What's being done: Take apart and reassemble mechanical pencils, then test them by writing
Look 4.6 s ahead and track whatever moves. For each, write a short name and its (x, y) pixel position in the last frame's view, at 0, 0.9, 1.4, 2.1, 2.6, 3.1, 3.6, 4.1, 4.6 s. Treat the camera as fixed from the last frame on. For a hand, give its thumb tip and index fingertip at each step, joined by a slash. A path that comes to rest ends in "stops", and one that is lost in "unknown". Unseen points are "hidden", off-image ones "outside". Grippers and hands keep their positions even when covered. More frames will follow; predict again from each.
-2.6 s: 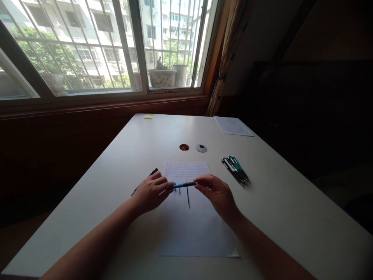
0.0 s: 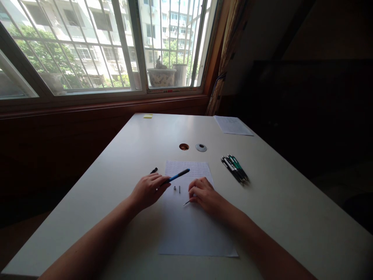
thin dark pen refill: (192, 199) (192, 194) (192, 193) (197, 189) (200, 185) stops
right hand: (191, 199)/(190, 199) (192, 194)/(190, 195) (192, 195)/(189, 195) (195, 191)/(188, 187) (199, 187)/(196, 187) stops

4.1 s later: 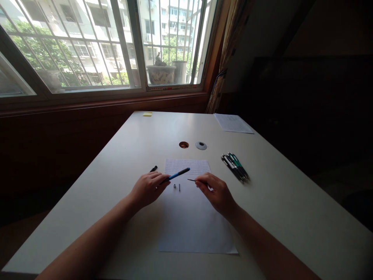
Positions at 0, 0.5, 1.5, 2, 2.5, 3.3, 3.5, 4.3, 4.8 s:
blue pen barrel with dark grip: (174, 176) (174, 176) (174, 178) (175, 179) (176, 180) (177, 182) stops
thin dark pen refill: (199, 182) (199, 182) (211, 171) (208, 170) (197, 174) (195, 179) hidden hidden hidden
right hand: (199, 184)/(196, 184) (199, 183)/(196, 183) (214, 171)/(213, 171) (214, 170)/(213, 170) (201, 179)/(199, 171) (199, 181)/(199, 181) (197, 183)/(197, 183) stops

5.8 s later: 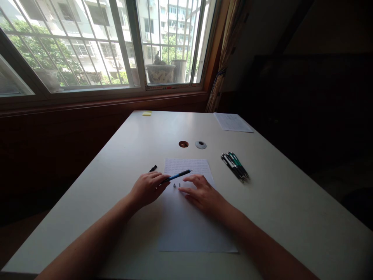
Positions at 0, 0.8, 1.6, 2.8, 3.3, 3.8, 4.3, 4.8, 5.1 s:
small metal spring: (180, 186) (183, 188) hidden hidden hidden hidden hidden (198, 173) (196, 175)
right hand: (188, 195)/(180, 190) (190, 192)/(183, 189) (190, 192)/(189, 193) (193, 186)/(188, 187) (196, 183)/(192, 185) (198, 183)/(195, 185) (199, 180)/(196, 182) (203, 173)/(203, 171) (201, 175)/(201, 173)

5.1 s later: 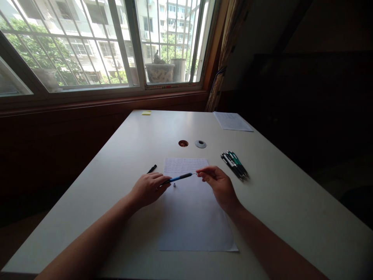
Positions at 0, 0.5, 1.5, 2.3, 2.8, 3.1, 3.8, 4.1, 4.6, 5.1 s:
blue pen barrel with dark grip: (175, 179) (176, 180) (177, 181) (175, 176) (179, 183) (182, 187) (181, 187) (178, 181) (175, 177) (176, 178)
silver cone pen tip: (174, 185) (174, 185) (174, 185) (174, 185) (179, 189) (183, 191) (189, 183) (192, 180) (196, 173) (194, 177)
left hand: (169, 184)/(172, 180) (169, 185)/(172, 181) (170, 186)/(173, 182) (169, 182)/(171, 180) (174, 190)/(177, 188) (176, 194)/(179, 191) (174, 192)/(176, 191) (172, 187)/(173, 185) (167, 182)/(169, 179) (168, 183)/(170, 180)
right hand: (202, 173)/(201, 172) (200, 175)/(200, 172) (197, 179)/(196, 178) (191, 186)/(191, 186) (190, 191)/(188, 190) (188, 195)/(184, 187) (186, 193)/(182, 190) (188, 191)/(185, 190) (198, 176)/(198, 171) (196, 178)/(196, 173)

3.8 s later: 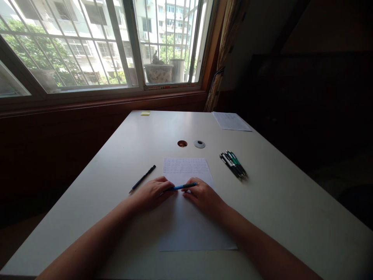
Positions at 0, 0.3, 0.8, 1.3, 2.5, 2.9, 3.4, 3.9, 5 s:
blue pen barrel with dark grip: (180, 187) (177, 182) (174, 178) (174, 179) (175, 181) stops
silver cone pen tip: (187, 184) (190, 180) (195, 174) (193, 177) (193, 180) stops
left hand: (173, 193)/(175, 192) (170, 188)/(172, 186) (166, 183)/(168, 180) (167, 184)/(169, 181) stops
right hand: (185, 194)/(181, 191) (187, 192)/(184, 191) (197, 177)/(197, 172) (194, 179)/(195, 174) (193, 182)/(192, 179) (193, 182)/(192, 178) (193, 181)/(192, 184) (195, 180)/(195, 190) (194, 181)/(194, 188)

